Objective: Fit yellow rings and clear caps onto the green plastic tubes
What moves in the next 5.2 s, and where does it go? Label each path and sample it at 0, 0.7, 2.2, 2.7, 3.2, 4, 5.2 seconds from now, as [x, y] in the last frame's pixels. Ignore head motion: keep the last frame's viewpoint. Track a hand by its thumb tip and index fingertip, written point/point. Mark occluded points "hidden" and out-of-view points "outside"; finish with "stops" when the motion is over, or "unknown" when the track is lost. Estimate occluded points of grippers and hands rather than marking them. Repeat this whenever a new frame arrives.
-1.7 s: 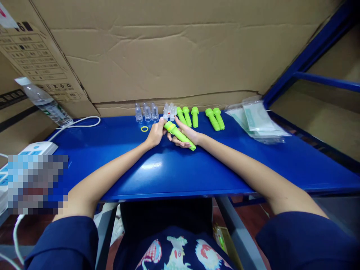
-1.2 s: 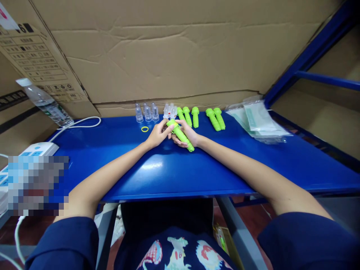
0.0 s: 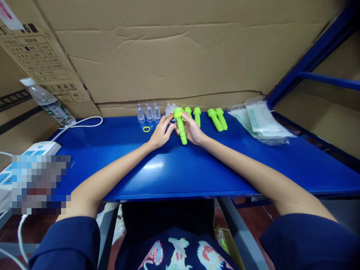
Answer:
green plastic tube: [181, 125] [180, 131] [209, 112] [203, 117] stops
green plastic tube: [215, 120] [215, 120] hidden hidden [214, 114] [184, 118] [177, 127]
yellow ring: hidden hidden [155, 137] [155, 137] [155, 137] [154, 135] [165, 119]
left hand: [175, 125]/[177, 116] [175, 122]/[174, 119] [147, 118]/[149, 119] [153, 125]/[155, 126] [153, 125]/[155, 126] [159, 131]/[156, 131] [165, 121]/[164, 113]
right hand: [181, 111]/[176, 116] [173, 119]/[176, 131] [210, 103]/[206, 107] [201, 117]/[203, 111] [212, 117]/[218, 111] [181, 121]/[180, 107] [176, 130]/[173, 119]

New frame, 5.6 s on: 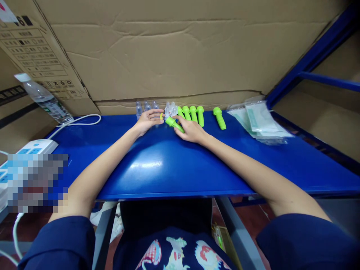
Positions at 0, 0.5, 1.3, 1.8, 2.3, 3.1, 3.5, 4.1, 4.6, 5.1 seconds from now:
yellow ring: [162, 118] [161, 121] [163, 119] [165, 120] [167, 117] [173, 111] [173, 112] stops
left hand: [165, 123]/[163, 112] [165, 115]/[161, 111] [163, 121]/[164, 113] [166, 120]/[166, 115] [168, 116]/[167, 111] [173, 118]/[172, 111] [173, 119]/[171, 111] [172, 118]/[172, 112] [170, 114]/[169, 112] [172, 117]/[172, 114]
right hand: [175, 129]/[173, 118] [174, 129]/[171, 119] [175, 129]/[172, 119] [174, 131]/[171, 120] [171, 129]/[170, 109] [171, 124]/[172, 107] [170, 125]/[171, 109] stops

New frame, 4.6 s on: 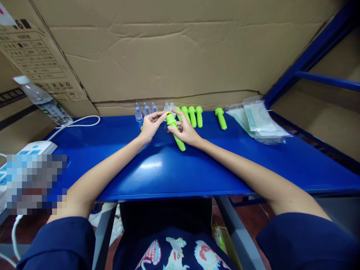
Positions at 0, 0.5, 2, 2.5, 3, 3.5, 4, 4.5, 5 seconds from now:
left hand: [168, 115]/[168, 113] [170, 118]/[171, 115] [171, 118]/[169, 116] [170, 119]/[168, 117] [169, 118]/[168, 117] [129, 141]/[121, 131] [99, 142]/[90, 132] [179, 124]/[176, 106] [171, 121]/[173, 109]
right hand: [167, 129]/[169, 111] [166, 130]/[168, 111] [169, 127]/[171, 114] [167, 129]/[168, 116] [168, 128]/[171, 120] [169, 124]/[175, 120] [168, 125]/[174, 121] [171, 122]/[175, 117] [171, 124]/[172, 115]

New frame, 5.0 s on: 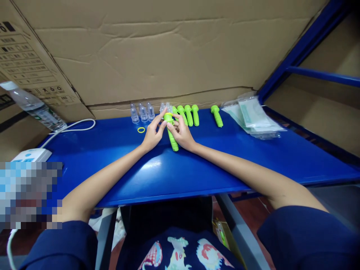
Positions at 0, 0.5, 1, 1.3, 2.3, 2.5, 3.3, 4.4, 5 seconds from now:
left hand: [168, 122]/[169, 109] [166, 121]/[165, 113] [167, 122]/[167, 115] [166, 122]/[166, 118] [168, 123]/[167, 113] [168, 122]/[166, 116] [168, 123]/[164, 127] [168, 123]/[165, 119] [167, 124]/[164, 121]
right hand: [167, 124]/[168, 115] [164, 131]/[167, 111] stops

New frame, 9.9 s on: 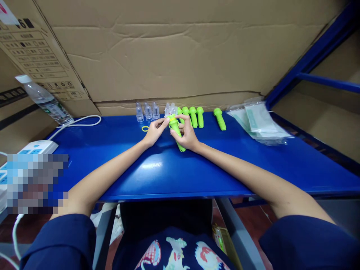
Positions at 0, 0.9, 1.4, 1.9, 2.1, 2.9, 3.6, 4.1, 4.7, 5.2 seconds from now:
left hand: [170, 119]/[172, 123] [173, 120]/[173, 126] [170, 118]/[166, 118] [170, 119]/[170, 118] stops
right hand: [169, 131]/[174, 119] [167, 133]/[174, 119] [171, 126]/[171, 118] [171, 126]/[172, 118] [171, 127]/[171, 118] [171, 127]/[172, 119] [175, 123]/[174, 115] [170, 129]/[173, 116] stops

